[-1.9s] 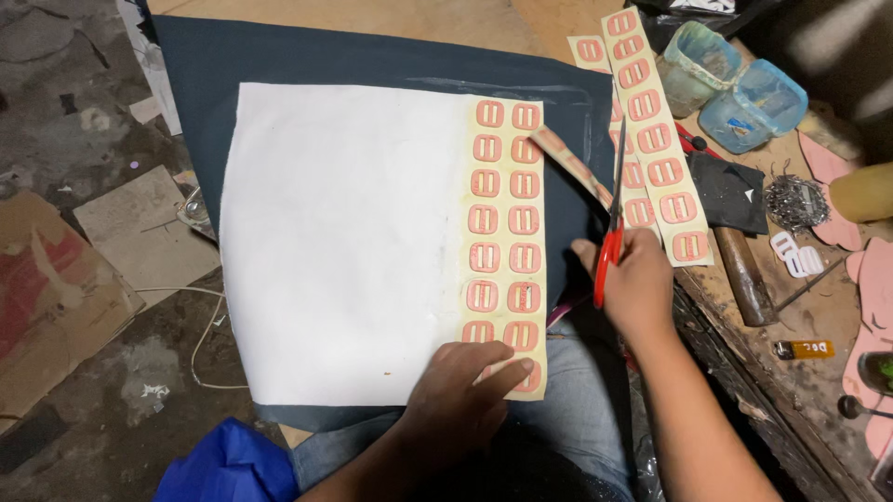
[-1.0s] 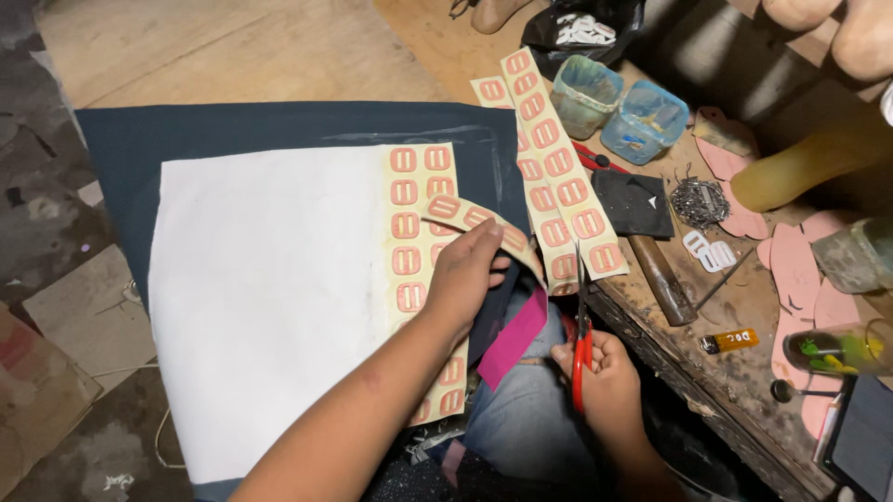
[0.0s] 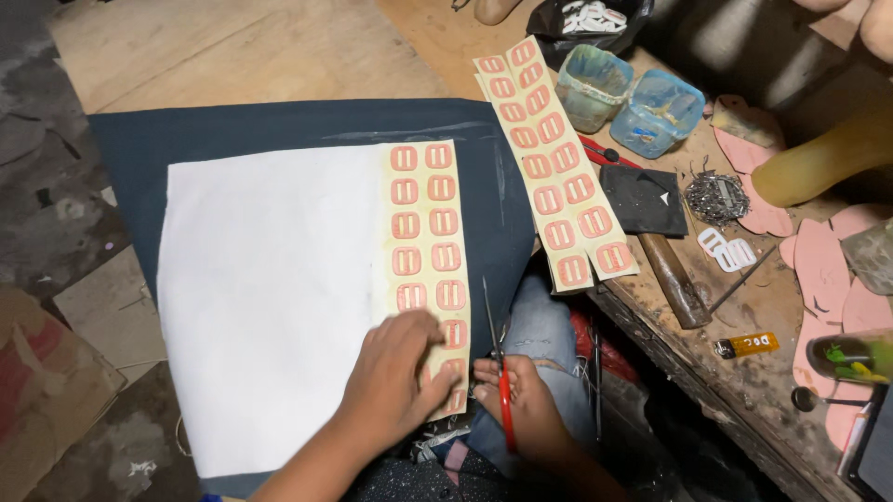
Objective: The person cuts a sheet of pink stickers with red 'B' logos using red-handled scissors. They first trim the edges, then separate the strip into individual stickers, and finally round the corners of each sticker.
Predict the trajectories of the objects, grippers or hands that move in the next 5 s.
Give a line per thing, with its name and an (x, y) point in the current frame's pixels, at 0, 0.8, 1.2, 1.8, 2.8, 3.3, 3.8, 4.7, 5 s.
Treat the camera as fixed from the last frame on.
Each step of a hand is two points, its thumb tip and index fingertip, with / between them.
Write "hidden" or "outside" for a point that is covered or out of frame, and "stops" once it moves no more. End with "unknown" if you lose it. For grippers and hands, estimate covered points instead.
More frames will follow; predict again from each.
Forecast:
red-handled scissors: (500, 365) (541, 389) (530, 418) (506, 397) (505, 393) (506, 395) (497, 381) (489, 357) (487, 349)
white sheet with pink reverse side: (296, 304) (288, 291) (293, 286) (293, 283) (297, 286) (298, 285) (301, 290) (305, 298) (302, 300)
strip of pink stickers: (448, 273) (443, 210) (444, 209) (445, 209) (453, 221) (455, 223) (462, 232) (468, 243) (468, 248)
strip of pink stickers: (409, 276) (410, 221) (410, 220) (409, 220) (417, 231) (420, 233) (426, 241) (432, 252) (432, 254)
left hand: (453, 374)/(435, 338) (464, 366)/(468, 346) (463, 367)/(470, 343) (462, 370)/(475, 344) (460, 380)/(470, 356) (461, 381)/(471, 356) (469, 395)/(475, 370) (458, 413)/(469, 388) (457, 417)/(468, 393)
right hand: (479, 391)/(491, 366) (537, 409)/(521, 393) (536, 437)/(541, 468) (502, 418)/(507, 439) (511, 417)/(501, 432) (511, 419)/(500, 433) (499, 398)/(486, 412) (497, 365)/(482, 402) (489, 359)/(474, 380)

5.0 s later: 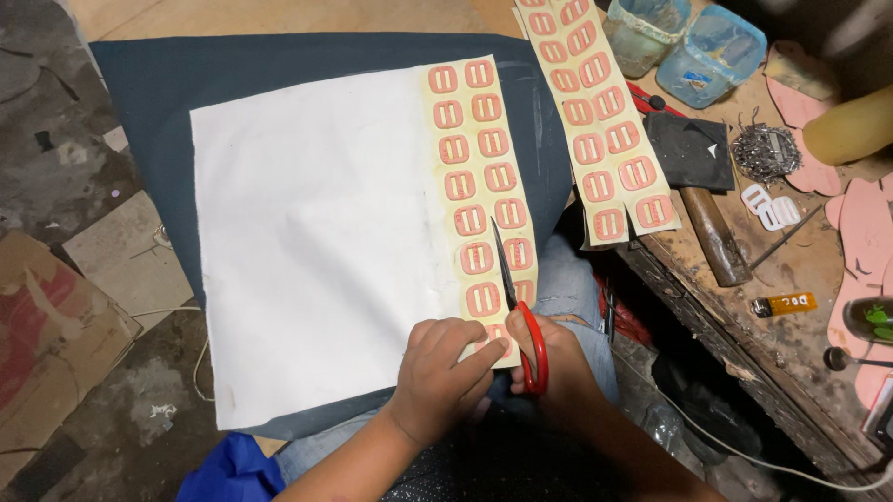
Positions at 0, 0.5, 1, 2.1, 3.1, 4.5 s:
red-handled scissors: (513, 303) (509, 274) (506, 252) (497, 200) (493, 158) (521, 135)
white sheet with pink reverse side: (332, 244) (331, 247) (329, 249) (330, 251) (329, 255) (338, 263)
strip of pink stickers: (505, 195) (505, 197) (506, 199) (512, 189) (515, 192) (555, 120)
strip of pink stickers: (465, 202) (463, 205) (462, 205) (463, 203) (460, 204) (467, 222)
left hand: (488, 366)/(502, 342) (483, 370)/(499, 346) (481, 370)/(499, 349) (479, 381)/(497, 357) (489, 385)/(495, 373) (484, 395)/(503, 367)
right hand: (516, 312)/(498, 333) (515, 283)/(489, 292) (504, 258)/(484, 271) (489, 198)/(471, 224) (488, 154)/(477, 194) (498, 185)/(548, 160)

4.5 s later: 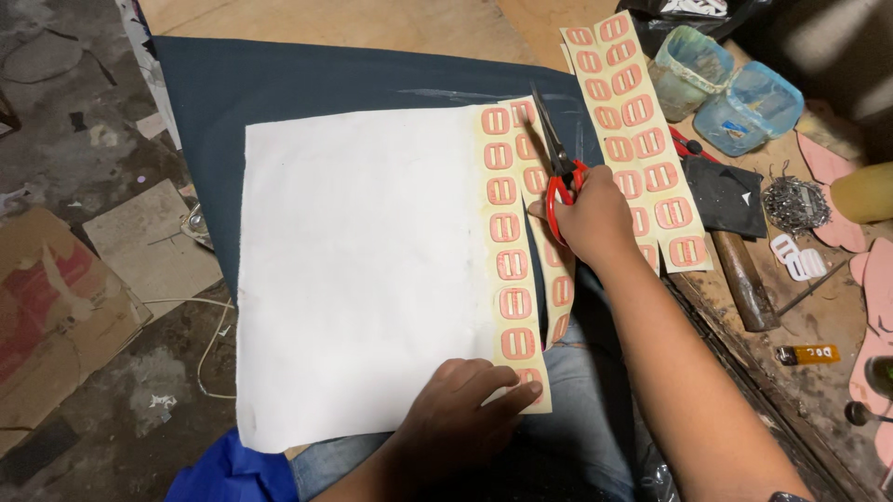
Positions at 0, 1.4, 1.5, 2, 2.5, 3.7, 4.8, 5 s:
red-handled scissors: (558, 165) (544, 288) (537, 310) (578, 247) (579, 438) (538, 386) (527, 362) (527, 354)
white sheet with pink reverse side: (377, 272) (365, 269) (366, 271) (379, 254) (377, 251) (381, 256) (377, 272) (379, 278)
strip of pink stickers: (507, 244) (501, 241) (502, 241) (503, 200) (502, 196) (511, 207) (517, 230) (521, 239)
left hand: (508, 416)/(533, 390) (467, 399)/(472, 343) (453, 391)/(465, 341) (487, 355)/(506, 322) (516, 361)/(524, 343) (523, 373)/(530, 364) (509, 397)/(513, 397) (507, 409)/(510, 407)
right hand: (532, 210)/(582, 191) (531, 323)/(557, 318) (514, 340)/(535, 331) (567, 285)/(581, 271) (585, 465)/(580, 468) (538, 406)/(541, 432) (524, 375)/(530, 411) (524, 364)/(525, 400)

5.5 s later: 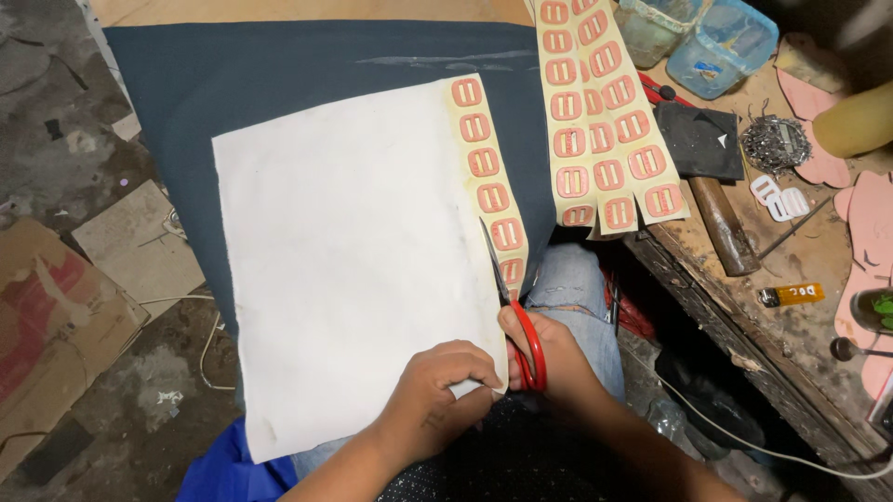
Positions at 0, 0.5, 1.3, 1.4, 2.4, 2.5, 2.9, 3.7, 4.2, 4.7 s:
red-handled scissors: (508, 301) (502, 288) (490, 253) (488, 253) (477, 204) (477, 204) (472, 168) (466, 132) (492, 132) (508, 129)
strip of pink stickers: (500, 215) (497, 218) (496, 227) (494, 227) (486, 208) (486, 208) (485, 209) (485, 206) (479, 192) (479, 192)
left hand: (493, 393)/(492, 386) (484, 405)/(483, 398) (480, 424)/(472, 412) (477, 425)/(469, 413) (477, 437)/(456, 425) (476, 439)/(458, 428) (470, 441)/(452, 430) (449, 446)/(450, 440) (416, 412)/(400, 400) (421, 400)/(415, 388)
right hand: (508, 309)/(502, 341) (505, 294)/(499, 324) (489, 257)/(482, 294) (486, 255)/(482, 293) (480, 198)/(483, 253) (479, 200)/(484, 253) (474, 163)/(472, 218) (469, 128)/(470, 177) (492, 161)/(525, 158) (473, 341)/(444, 279)

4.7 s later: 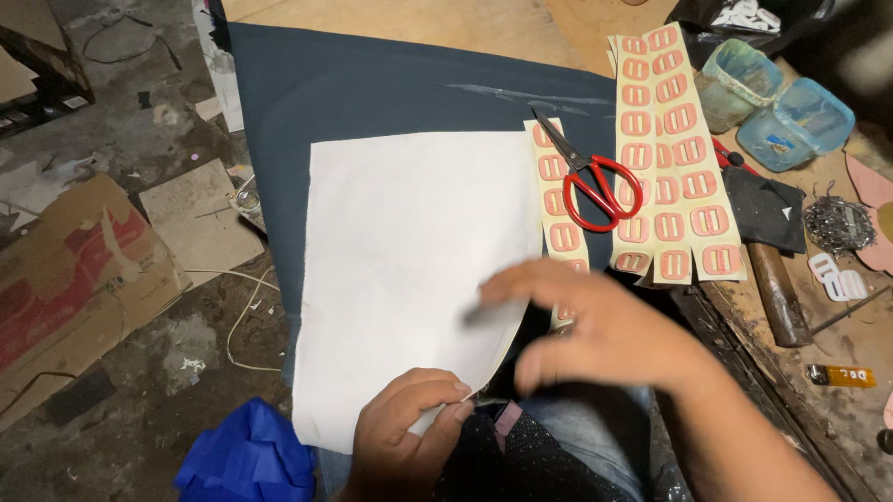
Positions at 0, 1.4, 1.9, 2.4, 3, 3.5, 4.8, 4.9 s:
white sheet with pink reverse side: (412, 279) (414, 236) (415, 231) (411, 220) (414, 240) (412, 230) (371, 322) (373, 336)
left hand: (462, 407)/(459, 394) (385, 376)/(386, 364) (330, 343)/(323, 324) (351, 330)/(336, 302) (326, 318)/(316, 321) (300, 324)/(277, 312) (351, 338)/(360, 326) (347, 339)/(367, 323)
right hand: (529, 358)/(508, 294) (562, 319)/(565, 282) (462, 351)/(440, 320) (442, 308)/(443, 280) (446, 344)/(445, 310) (446, 315)/(435, 281) (443, 421)/(416, 368) (452, 398)/(427, 366)

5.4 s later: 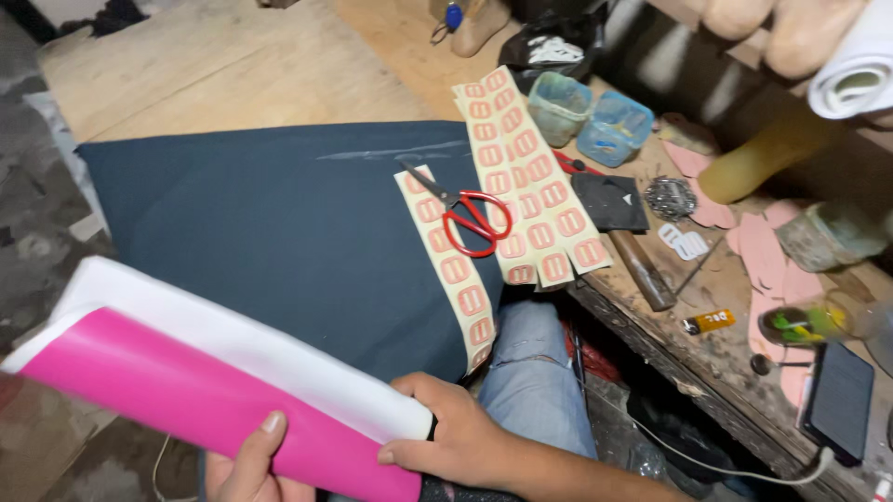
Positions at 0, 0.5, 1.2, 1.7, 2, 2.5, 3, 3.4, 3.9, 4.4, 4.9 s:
red-handled scissors: (455, 205) (455, 205) (455, 205) (455, 205) (455, 205) (459, 205) (511, 248) (487, 279) (427, 232) (417, 259) (419, 139)
white sheet with pink reverse side: (230, 383) (332, 271) (831, 27) hidden hidden hidden hidden hidden hidden hidden hidden
strip of pink stickers: (451, 258) (451, 258) (451, 258) (451, 258) (451, 258) (451, 258) (471, 282) (433, 250) (403, 217) stops
large dark blue-grey sheet: (300, 286) (300, 286) (300, 286) (300, 286) (300, 286) (300, 286) (324, 284) (307, 239) (289, 216) stops
left hand: (273, 419)/(258, 375) (307, 378)/(309, 324) (348, 419)/(357, 392) unknown
right hand: (382, 468)/(373, 405) (480, 365)/(465, 319) (816, 59)/outside unknown

